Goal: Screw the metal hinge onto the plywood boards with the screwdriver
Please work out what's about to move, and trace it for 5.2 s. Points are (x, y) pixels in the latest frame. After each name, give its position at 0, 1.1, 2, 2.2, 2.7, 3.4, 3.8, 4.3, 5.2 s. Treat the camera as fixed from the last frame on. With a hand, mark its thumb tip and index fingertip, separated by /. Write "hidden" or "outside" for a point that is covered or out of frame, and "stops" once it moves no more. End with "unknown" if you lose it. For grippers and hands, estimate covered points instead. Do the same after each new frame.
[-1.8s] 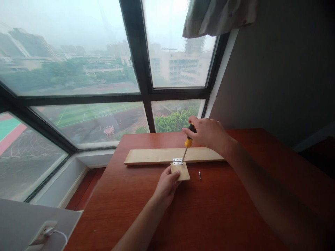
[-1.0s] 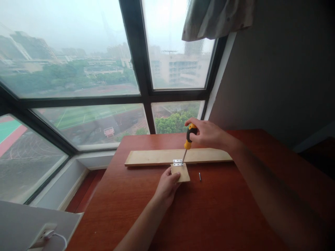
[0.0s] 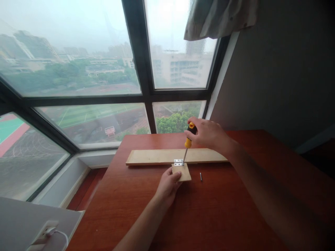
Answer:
right hand: (187, 131)/(189, 125) (189, 133)/(191, 128) (190, 133)/(192, 128) (189, 134)/(191, 126) (190, 134)/(192, 124) (191, 132)/(197, 124) (189, 134)/(189, 121) (190, 137)/(185, 126) (188, 138)/(189, 132)

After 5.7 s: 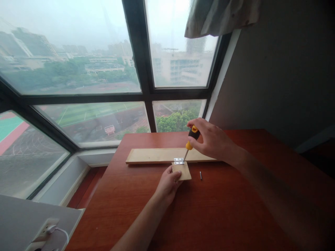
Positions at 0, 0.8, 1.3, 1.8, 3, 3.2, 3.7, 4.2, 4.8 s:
yellow and black screwdriver: (189, 144) (189, 144) (189, 144) (189, 143) (195, 138) (208, 145) (207, 151) (206, 156) (200, 162)
silver screw: hidden hidden hidden hidden (183, 161) (183, 161) (182, 160) (182, 159) (194, 166)
right hand: (191, 138)/(188, 128) (193, 138)/(184, 125) (194, 140)/(183, 127) (195, 139)/(186, 128) (198, 129)/(189, 115) (188, 131)/(186, 135) (182, 160)/(186, 161) (186, 161)/(183, 162) (198, 164)/(196, 167)

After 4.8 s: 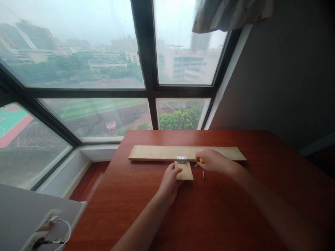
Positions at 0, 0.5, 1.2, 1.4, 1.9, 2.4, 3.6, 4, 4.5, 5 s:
yellow and black screwdriver: (203, 161) (210, 170) (210, 175) (210, 174) (213, 169) (213, 160) (203, 137) (202, 140) (197, 140) (186, 140)
small square plywood piece: (184, 171) (184, 171) (185, 170) (184, 171) (182, 173) (175, 176) (175, 176) (178, 178) (181, 180) (181, 180)
long plywood board with hinge: (187, 153) (187, 153) (187, 153) (187, 153) (187, 153) (187, 153) (180, 153) (179, 153) (183, 153) (183, 153)
silver screw: (197, 165) (202, 173) (200, 175) stops
left hand: (184, 170)/(183, 164) (184, 170)/(183, 163) (184, 170)/(183, 164) (183, 169)/(183, 164) (185, 170)/(184, 162) (164, 162)/(166, 163) (170, 160)/(168, 147) (169, 176)/(169, 147) (170, 161)/(167, 149) (174, 161)/(170, 149)
right hand: (201, 163)/(199, 166) (209, 172)/(206, 174) (208, 176)/(207, 177) (208, 176)/(206, 176) (208, 170)/(205, 169) (206, 159)/(203, 159) (194, 135)/(189, 133) (193, 139)/(188, 138) (194, 120)/(190, 117) (186, 121)/(184, 120)

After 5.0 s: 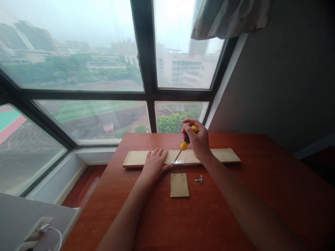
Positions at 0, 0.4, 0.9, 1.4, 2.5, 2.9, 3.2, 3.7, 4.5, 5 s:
yellow and black screwdriver: (185, 144) (185, 144) (186, 142) (177, 144) (179, 144) stops
right hand: (185, 125)/(183, 124) (187, 126)/(184, 125) (189, 122)/(188, 122) (168, 141)/(169, 133) (176, 136)/(175, 130) (176, 131)/(183, 131) (178, 136)/(175, 129) (177, 134)/(175, 130) (178, 133)/(174, 127) (178, 132)/(175, 127)

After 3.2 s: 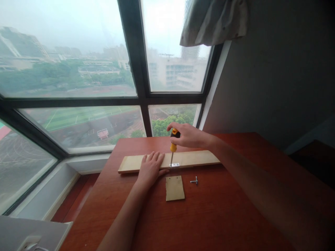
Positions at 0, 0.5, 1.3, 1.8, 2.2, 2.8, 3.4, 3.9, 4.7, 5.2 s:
right hand: (172, 139)/(168, 133) (170, 137)/(169, 133) (171, 136)/(167, 130) (171, 135)/(168, 131) (176, 137)/(168, 134) (172, 133)/(170, 133) (171, 132)/(175, 133) (172, 133)/(175, 134) (176, 137)/(172, 131) (177, 137)/(174, 131)

